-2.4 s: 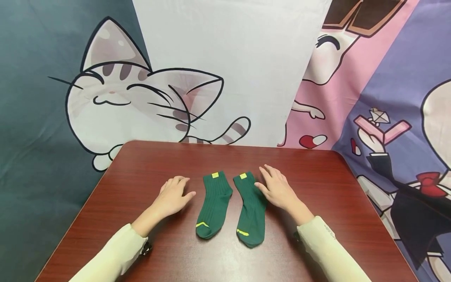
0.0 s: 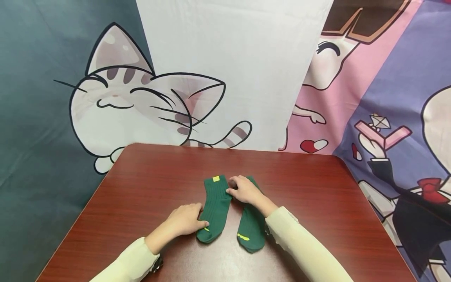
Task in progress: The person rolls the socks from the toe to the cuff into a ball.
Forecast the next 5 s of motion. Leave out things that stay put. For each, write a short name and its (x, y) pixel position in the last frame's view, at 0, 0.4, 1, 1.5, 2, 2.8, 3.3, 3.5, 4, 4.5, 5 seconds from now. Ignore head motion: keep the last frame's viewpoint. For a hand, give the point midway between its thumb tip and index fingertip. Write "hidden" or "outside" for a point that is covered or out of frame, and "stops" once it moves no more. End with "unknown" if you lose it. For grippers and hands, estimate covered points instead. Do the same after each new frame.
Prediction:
green sock with yellow marks: (216, 208) (215, 208) (216, 209) (217, 208) (223, 207) (230, 203) (236, 202) (238, 202) (243, 204) (247, 205) (250, 207)
left hand: (204, 221) (205, 223) (204, 229) (204, 229) (208, 225) (214, 224) (222, 226) (225, 227) (230, 229) (236, 232) (241, 235)
right hand: (227, 186) (225, 188) (223, 192) (223, 188) (230, 186) (238, 179) (242, 177) (244, 178) (248, 179) (252, 179) (254, 180)

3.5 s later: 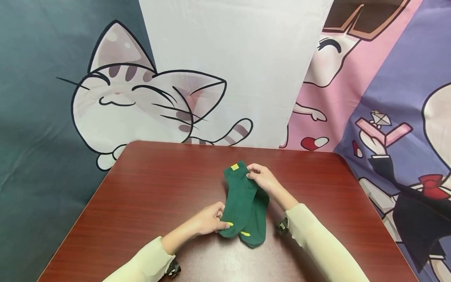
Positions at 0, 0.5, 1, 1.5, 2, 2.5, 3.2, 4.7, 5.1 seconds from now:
green sock with yellow marks: (240, 199) (244, 200) (248, 202) (252, 204) (254, 206) (254, 207) stops
left hand: (226, 223) (232, 225) (238, 229) (242, 231) (245, 231) (247, 231) (248, 225) (244, 248) (244, 247)
right hand: (246, 175) (249, 176) (253, 176) (255, 178) (257, 180) (259, 181) (259, 183) (260, 214) (257, 238)

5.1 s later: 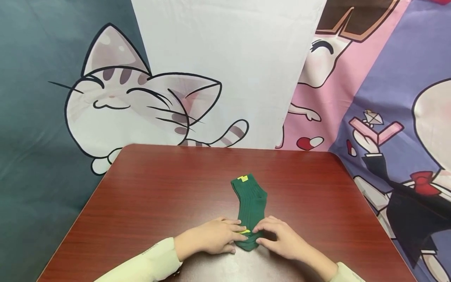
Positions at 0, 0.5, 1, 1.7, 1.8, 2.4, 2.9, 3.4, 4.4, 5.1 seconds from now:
left hand: (242, 248) (241, 244) (243, 245) (243, 242) (243, 242) (243, 239) (244, 240) (244, 244) (245, 237) (245, 232)
right hand: (254, 239) (257, 245) (256, 248) (254, 245) (255, 244) (258, 241) (255, 241) (256, 245) (256, 239) (257, 236)

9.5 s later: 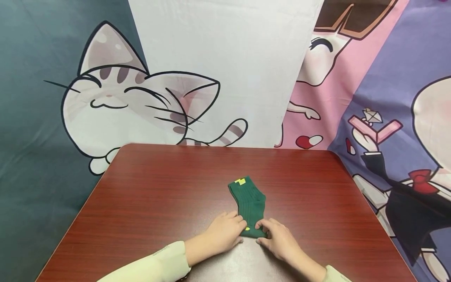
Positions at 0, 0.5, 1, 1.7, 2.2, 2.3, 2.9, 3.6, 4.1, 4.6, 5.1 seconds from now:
left hand: (243, 236) (242, 230) (241, 230) (242, 229) (241, 227) (241, 227) (244, 231) (244, 228) (243, 226) (242, 224) (243, 222)
right hand: (256, 238) (256, 235) (257, 233) (258, 229) (254, 232) (254, 233) (254, 231) (255, 229) stops

